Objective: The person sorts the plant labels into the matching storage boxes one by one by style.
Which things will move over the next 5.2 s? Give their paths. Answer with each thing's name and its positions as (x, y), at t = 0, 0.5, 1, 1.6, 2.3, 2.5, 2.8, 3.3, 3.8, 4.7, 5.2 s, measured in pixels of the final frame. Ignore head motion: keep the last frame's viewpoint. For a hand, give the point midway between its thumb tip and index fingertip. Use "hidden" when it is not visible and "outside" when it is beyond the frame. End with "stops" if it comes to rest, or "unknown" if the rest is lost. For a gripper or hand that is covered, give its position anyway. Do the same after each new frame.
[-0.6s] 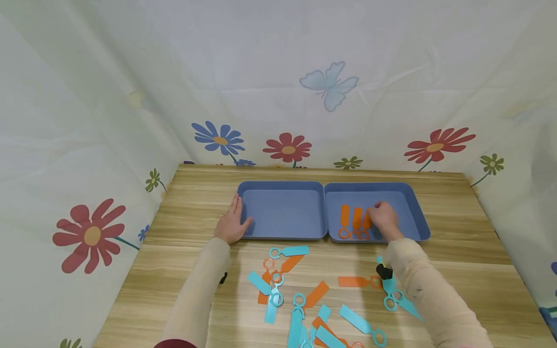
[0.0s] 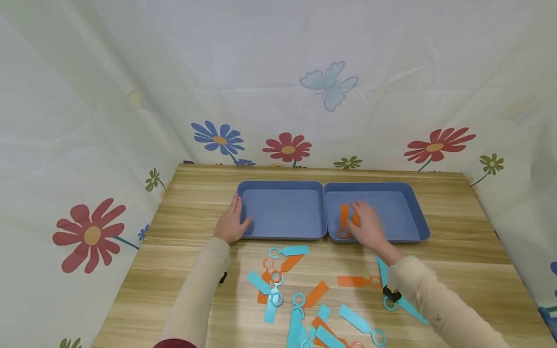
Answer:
orange plant label with ring: (314, 296) (314, 296) (314, 296) (313, 295) (311, 292) (309, 290) (308, 289) (308, 287) (308, 283) (311, 279) (319, 267)
right hand: (341, 211) (316, 243) (308, 276) (311, 283) (315, 281) (316, 281) (318, 281) (309, 280) (312, 278) (315, 278) (321, 266)

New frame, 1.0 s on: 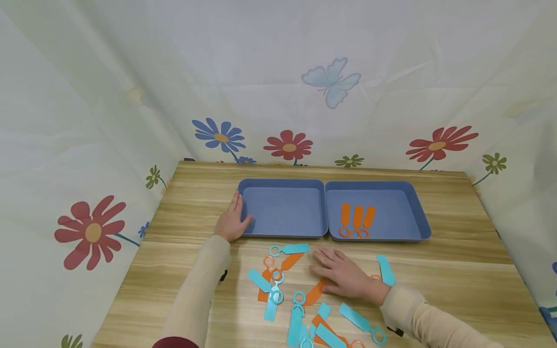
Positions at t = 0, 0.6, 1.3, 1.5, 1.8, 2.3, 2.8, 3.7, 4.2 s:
orange plant label with ring: (314, 294) (313, 293) (311, 291) (310, 288) (308, 287) (308, 285) (309, 281) (311, 277) (320, 265)
right hand: (309, 275) (312, 281) (315, 280) (317, 280) (319, 280) (310, 278) (312, 277) (316, 277) (322, 265)

